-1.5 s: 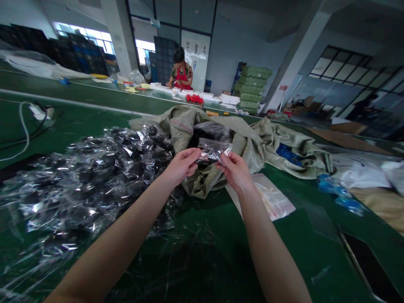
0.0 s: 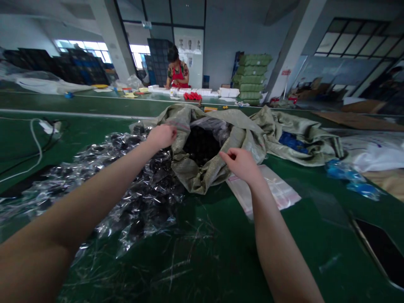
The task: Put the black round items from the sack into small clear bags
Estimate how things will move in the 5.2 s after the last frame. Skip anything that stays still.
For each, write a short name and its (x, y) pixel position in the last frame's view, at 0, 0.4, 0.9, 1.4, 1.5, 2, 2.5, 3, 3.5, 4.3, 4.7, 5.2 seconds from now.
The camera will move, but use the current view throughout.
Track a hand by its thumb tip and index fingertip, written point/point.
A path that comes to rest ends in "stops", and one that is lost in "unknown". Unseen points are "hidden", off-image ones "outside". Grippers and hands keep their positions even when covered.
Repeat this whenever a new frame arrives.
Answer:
black round item: hidden hidden (206, 156) (215, 186) (217, 194) (211, 192) (210, 206) stops
small clear bag: hidden hidden hidden hidden hidden (241, 191) (212, 164) (204, 160) (203, 167) (197, 160) (192, 162) (194, 169)

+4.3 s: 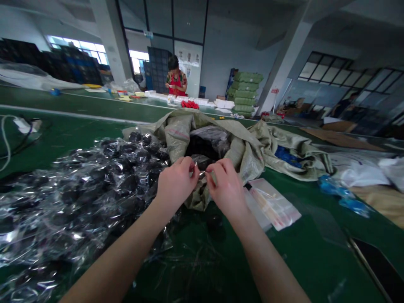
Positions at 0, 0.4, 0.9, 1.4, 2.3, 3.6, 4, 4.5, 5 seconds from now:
black round item: (215, 223) (215, 223) (215, 223) (215, 223) (215, 223) (199, 180) (202, 173) (204, 172) (201, 179)
small clear bag: (202, 175) (196, 176) (197, 184) (196, 180) (197, 169) (196, 166) (195, 167) (196, 176) (196, 178)
right hand: (209, 176)/(205, 174) (202, 185)/(195, 177) (199, 188)/(194, 182) (204, 188)/(197, 185) (208, 197)/(205, 191) (201, 191)/(199, 176) (203, 185)/(201, 167) (206, 181)/(207, 168) (202, 187)/(202, 174)

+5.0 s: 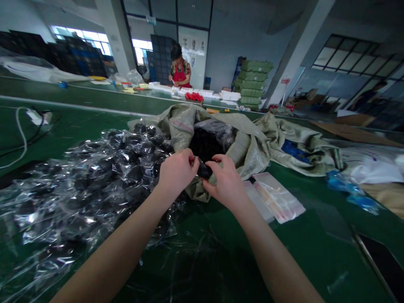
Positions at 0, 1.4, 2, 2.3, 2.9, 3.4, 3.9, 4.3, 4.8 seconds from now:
black round item: (204, 170) (208, 172) (204, 165) (206, 165) (207, 180) (210, 172) (212, 164) (200, 171) (206, 174)
small clear bag: (199, 170) (206, 170) (205, 165) (207, 164) (214, 168) (213, 171) (216, 158) (202, 163) (204, 165)
left hand: (196, 159)/(192, 163) (203, 163)/(199, 168) (198, 156)/(196, 164) (200, 157)/(198, 166) (207, 159)/(205, 168) (210, 171)/(201, 173) (207, 152)/(205, 163) (199, 148)/(198, 156) (195, 146)/(195, 155)
right hand: (206, 178)/(205, 165) (205, 176)/(204, 163) (210, 171)/(213, 157) (214, 164)/(216, 161) (221, 153)/(222, 149) (213, 164)/(214, 163) (231, 148)/(230, 157) (208, 171)/(210, 170) (217, 165)/(217, 168)

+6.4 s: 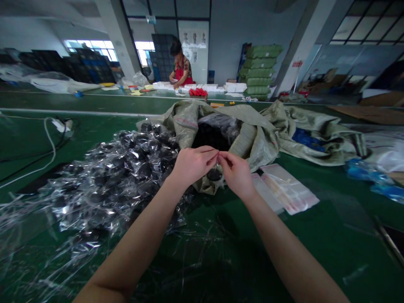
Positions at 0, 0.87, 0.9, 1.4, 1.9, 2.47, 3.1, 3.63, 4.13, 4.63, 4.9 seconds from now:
black round item: (214, 174) (212, 176) (212, 176) (211, 175) (212, 176) (212, 176) (214, 177) (226, 168) (232, 161) (219, 155) (220, 154)
small clear bag: (213, 169) (212, 171) (212, 171) (212, 170) (212, 171) (212, 170) (212, 168) (225, 155) (232, 151) (221, 150) (220, 149)
left hand: (215, 156)/(217, 155) (213, 157)/(217, 158) (212, 157)/(216, 158) (213, 155)/(216, 155) (214, 157)/(218, 157) (214, 155)/(217, 155) (208, 145)/(209, 146) (185, 133)/(184, 134) (219, 148)/(221, 154) (210, 139)/(211, 147) (210, 140)/(210, 147)
right hand: (219, 157)/(213, 157) (218, 159)/(211, 159) (217, 159)/(211, 159) (217, 159)/(212, 158) (217, 159)/(212, 159) (218, 158)/(213, 158) (222, 158)/(218, 159) (243, 142)/(240, 144) (255, 137)/(250, 138) (239, 143)/(236, 143) (237, 145)/(237, 147)

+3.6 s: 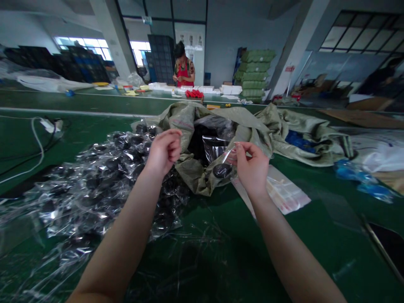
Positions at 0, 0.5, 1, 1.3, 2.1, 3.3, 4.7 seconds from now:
black round item: (222, 170) (227, 163) (215, 157) (216, 156) (212, 161) (220, 153) (224, 153)
left hand: (180, 135)/(180, 136) (214, 150)/(216, 156) (205, 141)/(207, 149) (206, 142)/(206, 149) (204, 147)/(204, 140) (214, 155)/(210, 157) (218, 150)/(217, 157)
right hand: (237, 145)/(235, 146) (249, 139)/(245, 140) (233, 145)/(231, 145) (232, 147)/(232, 149) (234, 150)/(231, 154) (243, 149)/(235, 150) (243, 148)/(233, 150)

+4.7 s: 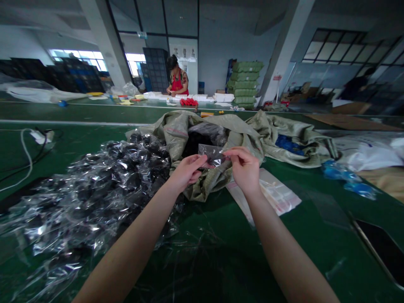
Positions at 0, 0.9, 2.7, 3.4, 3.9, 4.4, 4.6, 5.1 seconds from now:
black round item: hidden hidden (211, 164) (206, 175) (203, 177) (197, 173) (194, 171) (187, 167)
small clear bag: hidden hidden hidden (243, 194) (244, 194) (215, 173) (208, 169) (204, 170)
right hand: (233, 154)/(223, 155) (217, 160)/(223, 146) (207, 169)/(210, 163) (243, 208)/(244, 209) (248, 192)/(254, 199) (220, 168)/(223, 169) (211, 153)/(216, 162) (201, 160)/(196, 165)

